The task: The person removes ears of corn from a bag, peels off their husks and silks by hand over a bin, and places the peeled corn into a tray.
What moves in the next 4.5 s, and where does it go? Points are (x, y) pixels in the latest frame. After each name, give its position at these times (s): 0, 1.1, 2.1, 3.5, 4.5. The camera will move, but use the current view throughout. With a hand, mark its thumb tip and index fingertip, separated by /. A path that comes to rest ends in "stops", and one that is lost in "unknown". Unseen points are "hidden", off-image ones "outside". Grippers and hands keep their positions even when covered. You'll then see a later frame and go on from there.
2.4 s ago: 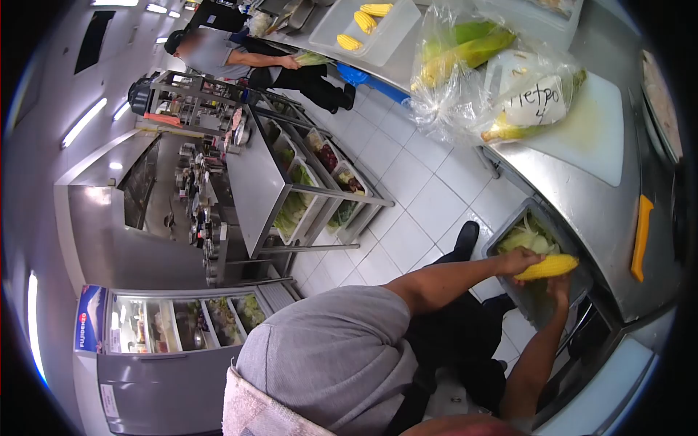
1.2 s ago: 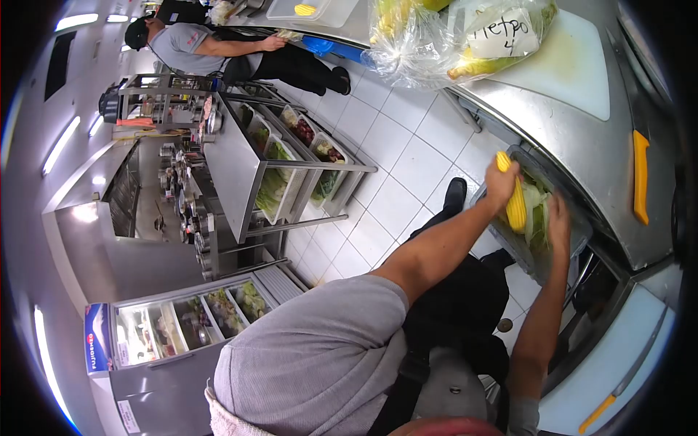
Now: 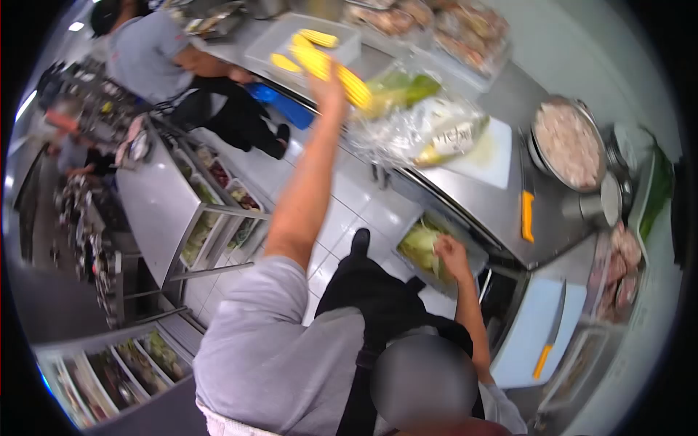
ear of corn: (330, 74) (308, 60) stops
ear of corn: (447, 147) (460, 148) (449, 130) (459, 215) (457, 223)
left hand: (334, 58)/(325, 56) (461, 155)/(451, 144) (430, 149)/(426, 127) (472, 214)/(471, 205) (467, 215)/(464, 217)
right hand: (438, 242)/(436, 237) (470, 142)/(476, 138) (485, 117)/(491, 122) (471, 206)/(470, 195) (470, 220)/(472, 217)

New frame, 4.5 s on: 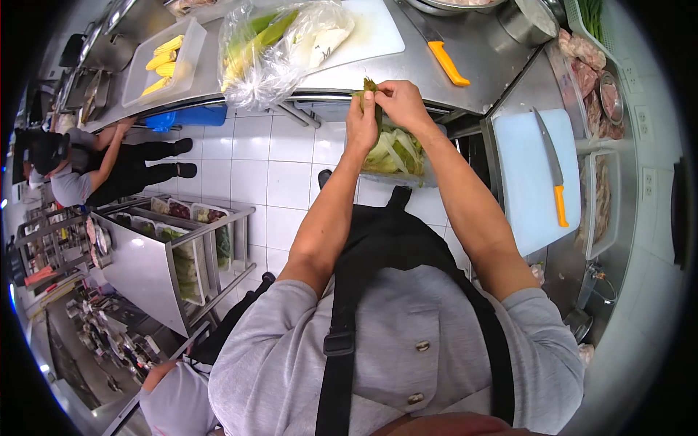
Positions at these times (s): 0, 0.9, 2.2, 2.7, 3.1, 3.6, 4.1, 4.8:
ear of corn: (371, 109) (359, 113) (357, 131) (368, 137) (391, 154) (402, 151) (405, 151) (390, 153)
left hand: (366, 93)/(371, 98) (330, 99)/(355, 99) (341, 114)/(359, 119) (359, 125)/(369, 138) (328, 127)/(343, 132) (398, 151)/(393, 127) (395, 147)/(392, 147) (386, 130)/(395, 143)
right hand: (374, 96)/(377, 94) (363, 91)/(360, 91) (351, 121)/(349, 123) (379, 159)/(378, 152) (401, 168)/(402, 155) (419, 166)/(421, 155) (411, 161)/(412, 158) (402, 140)/(403, 144)

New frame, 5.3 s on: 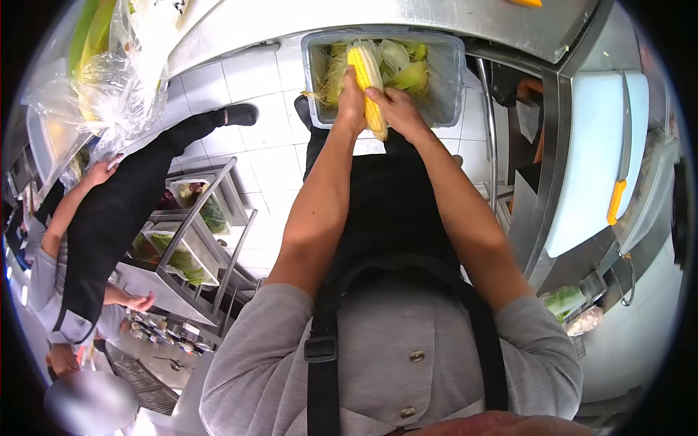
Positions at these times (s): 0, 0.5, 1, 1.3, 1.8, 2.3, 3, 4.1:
ear of corn: (369, 92) (370, 112) (377, 129) (372, 90) (363, 109) (421, 152) (503, 371) outside
left hand: (348, 66)/(372, 74) (374, 85)/(379, 98) (370, 85)/(375, 94) (342, 67)/(358, 67) (333, 116)/(317, 95) (396, 153)/(386, 118) (429, 236)/(416, 134) (354, 359)/(320, 338)
right hand: (368, 92)/(376, 103) (406, 74)/(410, 79) (374, 68)/(373, 66) (389, 99)/(388, 87) (430, 67)/(424, 68) (417, 102)/(405, 115) (642, 108)/(559, 13) (554, 213)/(509, 187)

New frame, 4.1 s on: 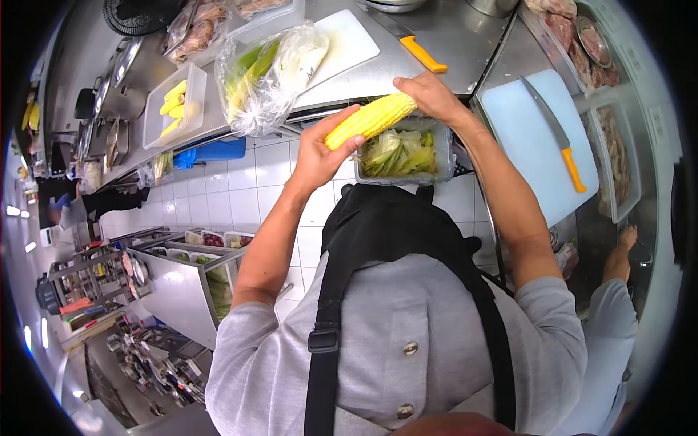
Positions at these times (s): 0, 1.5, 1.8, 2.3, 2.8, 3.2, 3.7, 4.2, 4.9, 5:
ear of corn: (371, 120) (363, 74) (346, 51) (423, 52) (424, 75) (263, 79) (161, 114) stops
ear of corn: (251, 76) (251, 76) (251, 76) (251, 76) (251, 76) (251, 76) (251, 76) (251, 76) (276, 35) (295, 36)
left hand: (364, 140)/(356, 108) (373, 82)/(382, 80) (365, 55)/(374, 55) (441, 81)/(436, 64) (414, 73)/(424, 83) (232, 88)/(255, 80) (169, 88)/(173, 82) (237, 93)/(224, 86) (255, 23)/(250, 8) (278, 23)/(271, 8)
right hand: (396, 82)/(410, 104) (398, 73)/(396, 82) (410, 104)/(410, 110) (430, 56)/(448, 51) (456, 13)/(424, 28) (315, 111)/(314, 116) (276, 80)/(282, 81) (260, 67)/(260, 59) (264, 5)/(266, 2) (279, 7)/(282, 4)

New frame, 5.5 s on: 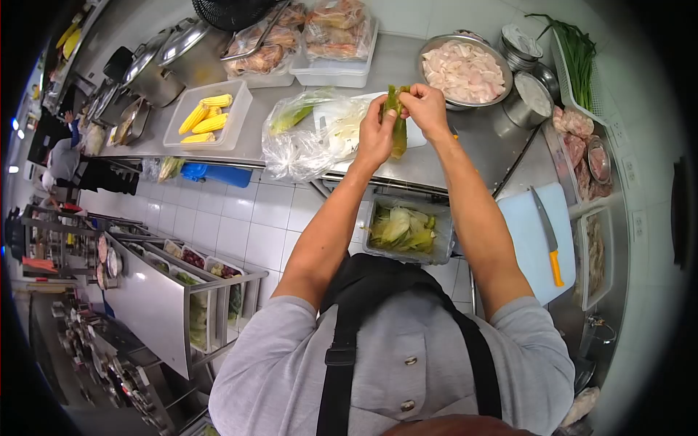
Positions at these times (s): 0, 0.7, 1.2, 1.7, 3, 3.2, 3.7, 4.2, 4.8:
ear of corn: (397, 122) (406, 127) (392, 154) (367, 127) (419, 239) (425, 234) (424, 233) (399, 242) (397, 242)
left hand: (394, 109)/(391, 97) (385, 110)/(395, 106) (362, 120)/(369, 121) (343, 76)/(359, 92) (380, 199)/(362, 191) (413, 233)/(416, 217) (408, 218)/(397, 206) (407, 238)/(404, 244) (400, 222)/(407, 231)
right hand: (400, 96)/(400, 99) (409, 107)/(405, 109) (433, 133)/(426, 136) (443, 214)/(441, 213) (435, 255)/(436, 245) (438, 248)/(439, 239) (426, 226)/(421, 238) (430, 223)/(428, 228) (403, 220)/(405, 225)

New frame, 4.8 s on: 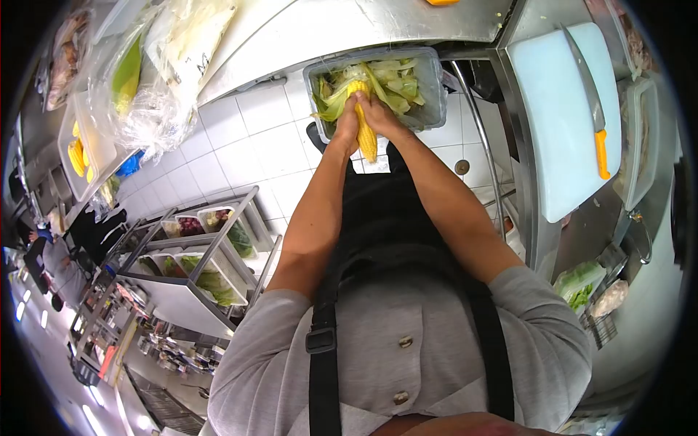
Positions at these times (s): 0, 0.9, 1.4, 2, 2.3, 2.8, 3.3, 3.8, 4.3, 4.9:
ear of corn: (363, 122) (343, 112) (353, 108) (360, 122) (365, 115) (330, 103) (327, 106) (138, 181) (93, 134) (93, 134)
ear of corn: (126, 74) (126, 74) (126, 74) (126, 74) (126, 74) (126, 74) (126, 74) (126, 74) (125, 79) (136, 92)
clear plastic bag with label: (158, 74) (158, 74) (158, 74) (158, 74) (158, 74) (158, 74) (158, 74) (158, 74) (150, 81) (185, 75)
left hand: (353, 98)/(370, 105) (329, 89)/(348, 96) (327, 109)/(330, 104) (367, 159)/(365, 140) (366, 126)/(361, 134) (317, 106)/(344, 108) (316, 121)/(323, 129) (116, 215)/(123, 199) (114, 122)/(103, 115) (141, 123)/(110, 118)
right hand: (359, 92)/(367, 93) (353, 109)/(352, 111) (395, 92)/(387, 103) (367, 90)/(359, 97) (390, 74)/(389, 76) (353, 147)/(359, 147) (324, 110)/(319, 111) (233, 182)/(236, 187) (125, 66)/(110, 66) (134, 92)/(135, 76)

